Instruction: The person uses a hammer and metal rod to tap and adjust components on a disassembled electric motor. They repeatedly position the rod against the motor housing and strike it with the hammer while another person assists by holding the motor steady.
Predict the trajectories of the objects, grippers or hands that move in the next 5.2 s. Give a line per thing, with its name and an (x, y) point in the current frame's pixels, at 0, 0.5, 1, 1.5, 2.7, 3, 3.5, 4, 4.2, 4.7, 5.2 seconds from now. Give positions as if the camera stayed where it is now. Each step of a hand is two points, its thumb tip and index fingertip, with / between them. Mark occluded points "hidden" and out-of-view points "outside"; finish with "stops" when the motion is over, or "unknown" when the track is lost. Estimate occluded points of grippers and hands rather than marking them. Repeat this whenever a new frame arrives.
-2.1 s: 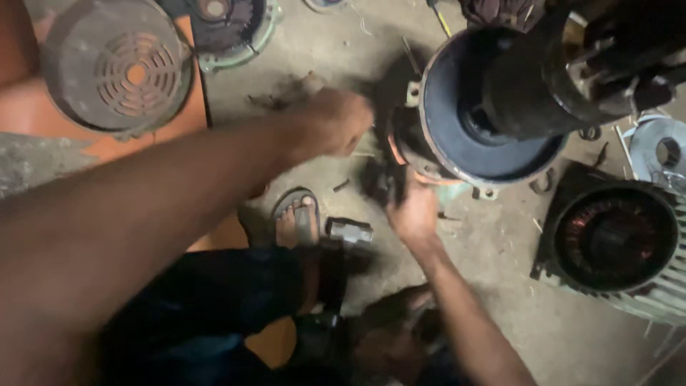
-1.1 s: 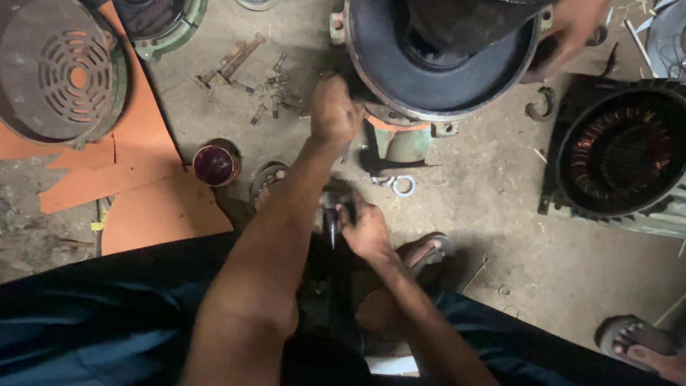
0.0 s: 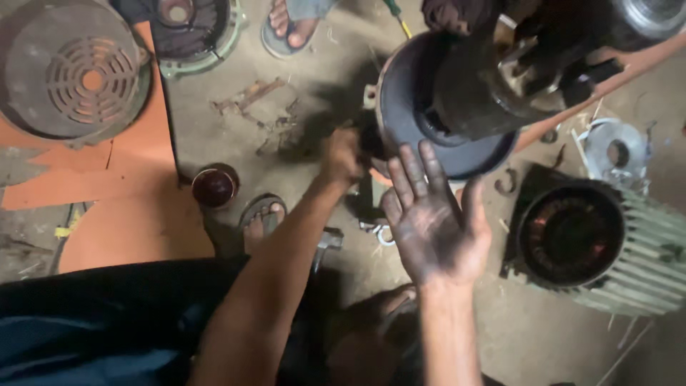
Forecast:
small steel nut: hidden hidden hidden (407, 48) (402, 190) (396, 189) (386, 185) (393, 194) (393, 199) (385, 175) (384, 177)
left hand: (368, 154)/(367, 137) (373, 134)/(377, 130) (377, 137)/(374, 136) (369, 153)/(363, 145) (386, 190)/(392, 173) (388, 191)/(395, 177) (384, 185)/(386, 187) (393, 194)/(386, 187) (392, 201)/(385, 193) (391, 182)/(383, 173) (394, 174)/(387, 168)
right hand: (480, 179)/(421, 144) (452, 118)/(395, 98) (446, 112)/(400, 97) (434, 64)/(412, 39) (408, 193)/(406, 185) (406, 191)/(402, 185) (394, 198)/(396, 183) (393, 197)/(399, 188) (393, 205)/(398, 193) (395, 212)/(402, 201) (392, 215)/(401, 203)

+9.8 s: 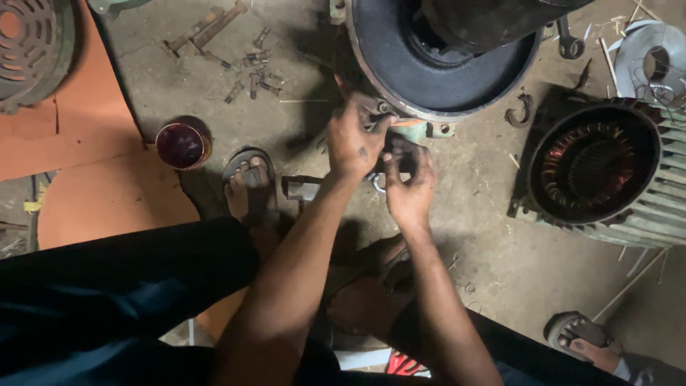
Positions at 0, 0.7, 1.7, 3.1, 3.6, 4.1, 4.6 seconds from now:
small steel nut: (383, 107) (370, 112) (377, 105) (385, 104) stops
left hand: (388, 119)/(370, 106) (380, 119)/(371, 104) (383, 109)/(374, 96) (393, 112)/(385, 102) (391, 115)/(388, 100) (375, 101)/(365, 91) (314, 78)/(293, 46)
right hand: (387, 157)/(395, 140) (383, 158)/(391, 146) (390, 147)/(398, 139) (396, 147)/(402, 138) (395, 150)/(402, 139) (396, 149)/(402, 140) (403, 152)/(408, 146)

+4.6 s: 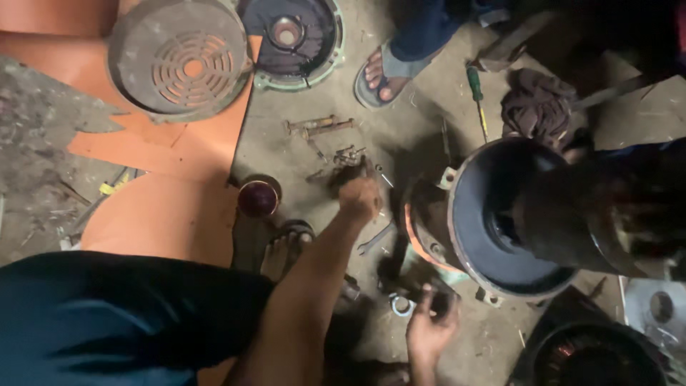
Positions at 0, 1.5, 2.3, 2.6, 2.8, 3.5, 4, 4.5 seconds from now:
short steel bolt: hidden (350, 167) (363, 206) (416, 216) (417, 217) (418, 247) (429, 257) (418, 247)
left hand: (380, 193)/(374, 163) (356, 187)/(357, 156) (377, 197)/(374, 181) (417, 215)/(411, 201) (420, 217)/(416, 203) (428, 243)/(420, 228) (428, 254)/(421, 243) (422, 254)/(412, 242)
right hand: (429, 287)/(435, 284) (428, 286)/(436, 281) (426, 277)/(437, 275) (426, 278)/(437, 273) (427, 277)/(436, 275) (428, 272)/(436, 260) (430, 288)/(440, 275) (419, 281)/(432, 274)

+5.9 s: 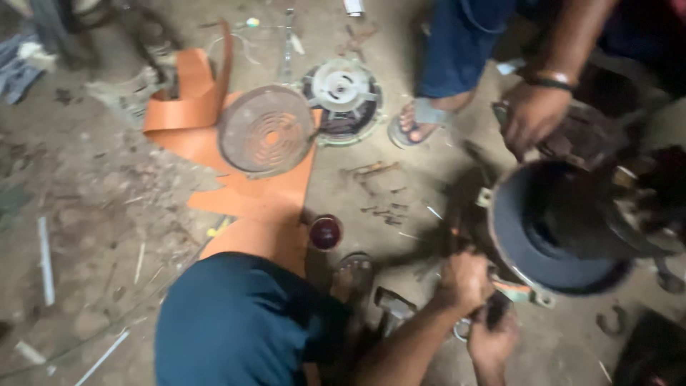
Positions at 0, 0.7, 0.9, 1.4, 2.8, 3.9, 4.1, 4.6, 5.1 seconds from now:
dark open-ended spanner: (427, 273) (430, 269) (431, 268) (433, 265) (376, 222) stops
left hand: (490, 280)/(483, 271) (473, 263)/(460, 260) (481, 259)/(468, 257) (424, 263)/(420, 258) (388, 167)/(396, 154) (344, 200)/(350, 193) (355, 189)/(357, 185) (361, 185)/(367, 177) (364, 182)/(367, 180)
right hand: (482, 305)/(492, 294) (474, 244)/(483, 234) (483, 273)/(490, 263) (496, 305)/(508, 295) (466, 288)/(484, 281) (492, 284)/(511, 278) (493, 277)/(510, 271) (484, 262)/(497, 258) (483, 285)/(494, 280)

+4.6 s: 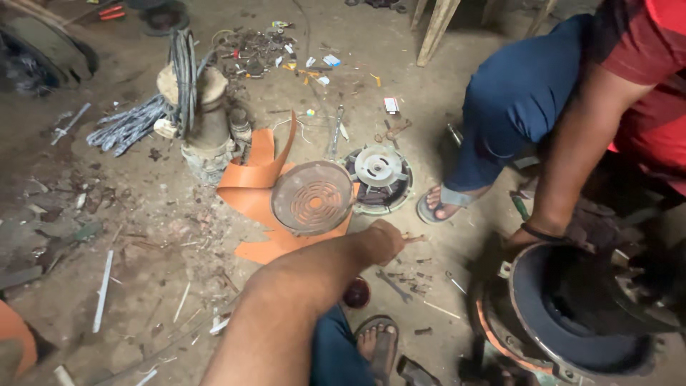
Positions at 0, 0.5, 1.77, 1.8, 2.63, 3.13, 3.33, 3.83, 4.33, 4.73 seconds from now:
small steel sledge hammer: (416, 374) (416, 374) (416, 374) (416, 374) (416, 374) outside outside outside (467, 379) (473, 379)
left hand: (384, 255)/(389, 249) (387, 253)/(390, 251) (345, 264)/(346, 252) (345, 264)/(345, 251) (360, 278)/(364, 269) (379, 268)/(385, 259) (384, 256)/(393, 249) (373, 254)/(381, 247) (379, 275)/(376, 253) (377, 267)/(375, 254)
right hand: (501, 347)/(515, 345) (500, 370)/(511, 367) outside/(537, 357) outside/(536, 359) outside outside outside outside (441, 379)/outside (444, 364)/(461, 373)

